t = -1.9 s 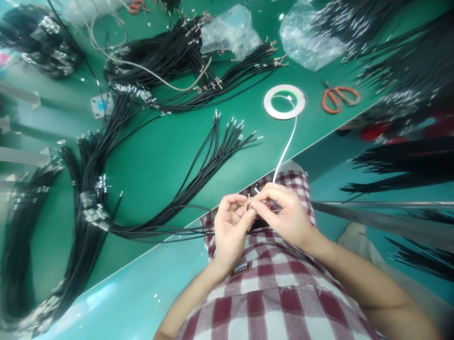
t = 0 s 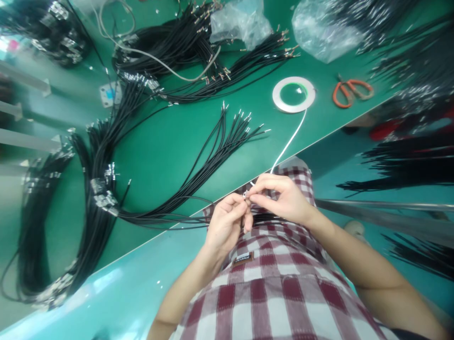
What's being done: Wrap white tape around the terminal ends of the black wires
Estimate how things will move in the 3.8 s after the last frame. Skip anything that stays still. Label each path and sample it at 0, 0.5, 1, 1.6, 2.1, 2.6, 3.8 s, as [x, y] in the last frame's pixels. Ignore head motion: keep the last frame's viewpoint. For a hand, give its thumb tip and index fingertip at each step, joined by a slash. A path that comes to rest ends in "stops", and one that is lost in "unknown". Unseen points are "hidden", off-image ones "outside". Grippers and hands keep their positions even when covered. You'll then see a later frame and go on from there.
white tape strip: [276, 163] [270, 162] [307, 148] [296, 140] [295, 141] [308, 143] [313, 152]
black wire with metal terminal: [245, 197] [242, 199] [262, 201] hidden hidden hidden hidden
black wire with metal terminal: hidden hidden hidden hidden hidden [205, 169] [277, 188]
left hand: [249, 201]/[245, 206] [245, 201]/[246, 213] [264, 201]/[270, 210] [202, 202]/[200, 195] [198, 204]/[199, 205] [208, 177]/[209, 180] [283, 193]/[283, 206]
right hand: [251, 195]/[247, 198] [248, 199]/[248, 202] [298, 163]/[298, 164] [289, 161]/[293, 157] [284, 165]/[286, 163] [296, 169]/[295, 170] [295, 179]/[295, 181]

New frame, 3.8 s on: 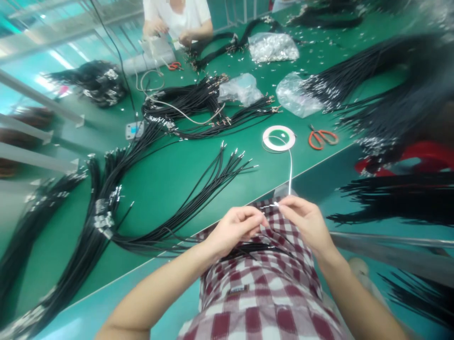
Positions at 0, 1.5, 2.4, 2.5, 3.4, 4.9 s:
white tape strip: [290, 184] [277, 192] [280, 188] [278, 187] [278, 190] [274, 192]
black wire with metal terminal: [262, 212] [248, 225] [247, 216] [246, 215] [244, 214] [250, 218]
left hand: [266, 217]/[268, 229] [247, 223]/[247, 215] [248, 216]/[252, 225] [249, 218]/[252, 227] [245, 217]/[250, 217] [246, 227]/[247, 217]
right hand: [278, 206]/[278, 207] [253, 226]/[247, 227] [254, 209]/[253, 214] [249, 209]/[247, 214] [253, 214]/[251, 218] [250, 217]/[252, 222]

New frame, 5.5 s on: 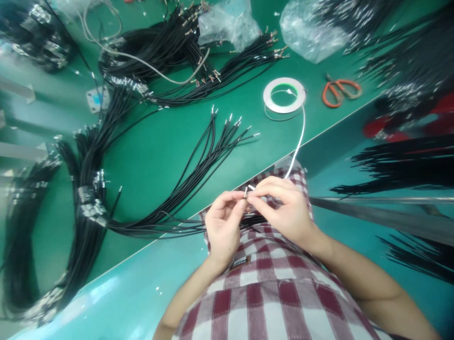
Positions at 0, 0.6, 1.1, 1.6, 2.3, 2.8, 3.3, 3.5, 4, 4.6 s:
white tape strip: [292, 165] [278, 166] [286, 166] [290, 166] [286, 167] [288, 163] [282, 163] [281, 163] [302, 149] [315, 139]
black wire with metal terminal: [245, 195] [242, 194] [243, 195] [239, 196] [241, 196] [241, 197] [237, 198] [239, 200] [262, 202] hidden
left hand: [244, 201]/[242, 195] [242, 198]/[241, 194] [247, 203]/[238, 195] [240, 198]/[239, 199] [246, 200]/[243, 201] [243, 201]/[237, 204] [238, 198]/[240, 210] [242, 202]/[242, 214] [267, 205]/[267, 211] [229, 188]/[229, 191]
right hand: [250, 194]/[250, 200] [244, 192]/[247, 199] [247, 194]/[247, 201] [244, 193]/[243, 200] [244, 194]/[244, 198] [245, 196]/[244, 199] [242, 197]/[240, 200] [240, 200]/[241, 202] [273, 171]/[274, 171] [301, 161]/[301, 159]

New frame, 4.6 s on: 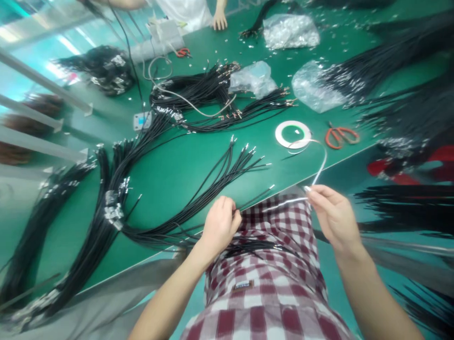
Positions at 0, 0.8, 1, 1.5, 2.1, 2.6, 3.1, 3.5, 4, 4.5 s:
white tape strip: [318, 176] [310, 186] [315, 194] [305, 191] [301, 194] [302, 194] [302, 193] [296, 192] [290, 189] [290, 189]
black wire with metal terminal: [248, 203] [254, 212] [269, 215] [261, 221] [263, 225] [264, 223] [258, 212] [256, 213] [259, 216] [260, 215]
left hand: [238, 209]/[238, 211] [264, 217]/[262, 220] [273, 224]/[273, 219] [272, 227]/[268, 232] [265, 226]/[266, 215] [264, 225]/[264, 226] [259, 215]/[259, 204] [259, 217]/[262, 222] [259, 220]/[259, 213] [259, 221]/[258, 213]
right hand: [306, 193]/[306, 191] [276, 218]/[271, 221] [275, 223]/[271, 226] [280, 234]/[278, 240] [270, 229]/[264, 231] [270, 223]/[266, 225] [273, 220]/[272, 224] [269, 219]/[267, 222] [262, 217]/[261, 220] [262, 215]/[262, 220]

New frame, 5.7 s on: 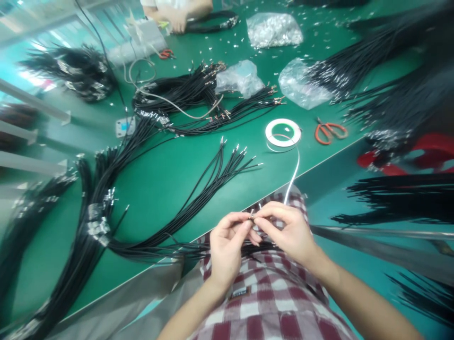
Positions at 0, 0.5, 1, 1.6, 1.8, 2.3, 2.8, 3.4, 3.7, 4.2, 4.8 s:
white tape strip: [290, 187] [294, 190] [290, 190] [287, 191] [284, 192] [282, 193] [283, 190] [284, 188] [283, 191] [294, 188] [299, 183]
black wire with metal terminal: [251, 216] [247, 217] [250, 217] [246, 218] [244, 218] [245, 221] [245, 220] [246, 220] [248, 223] [255, 230] [268, 238]
left hand: [251, 221]/[250, 216] [247, 218]/[247, 216] [247, 221]/[246, 217] [248, 221]/[245, 223] [244, 220]/[245, 225] [251, 226]/[243, 225] [248, 224]/[244, 226] [249, 222]/[249, 230] [252, 224]/[251, 232] [253, 227]/[258, 228] [261, 239]/[260, 225]
right hand: [256, 216]/[255, 224] [253, 215]/[255, 227] [252, 215]/[254, 225] [250, 218]/[248, 222] [247, 218]/[246, 222] [248, 220]/[248, 223] [250, 220]/[246, 222] [246, 223]/[250, 224] [251, 223]/[253, 225] [270, 203]/[273, 207] [287, 196]/[289, 197]

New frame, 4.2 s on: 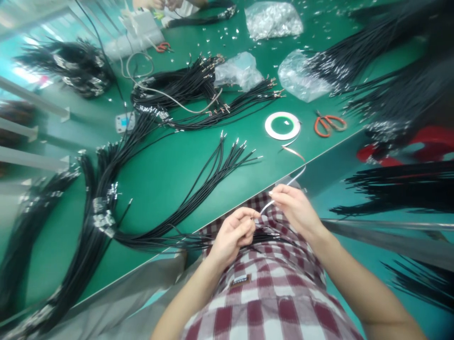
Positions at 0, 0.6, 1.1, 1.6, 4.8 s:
white tape strip: [293, 179] [297, 174] [304, 174] [306, 174] [316, 183]
black wire with metal terminal: [255, 219] [268, 228] hidden hidden hidden
black wire with metal terminal: hidden hidden [207, 188] [205, 186] [268, 219]
left hand: [254, 217]/[259, 218] [261, 229]/[260, 216] [205, 195]/[208, 201] [198, 199]/[204, 198] [280, 223]/[273, 222]
right hand: [269, 194]/[273, 198] [286, 187]/[288, 188] [290, 190]/[291, 192] [294, 191]/[295, 193] [281, 219]/[277, 223]

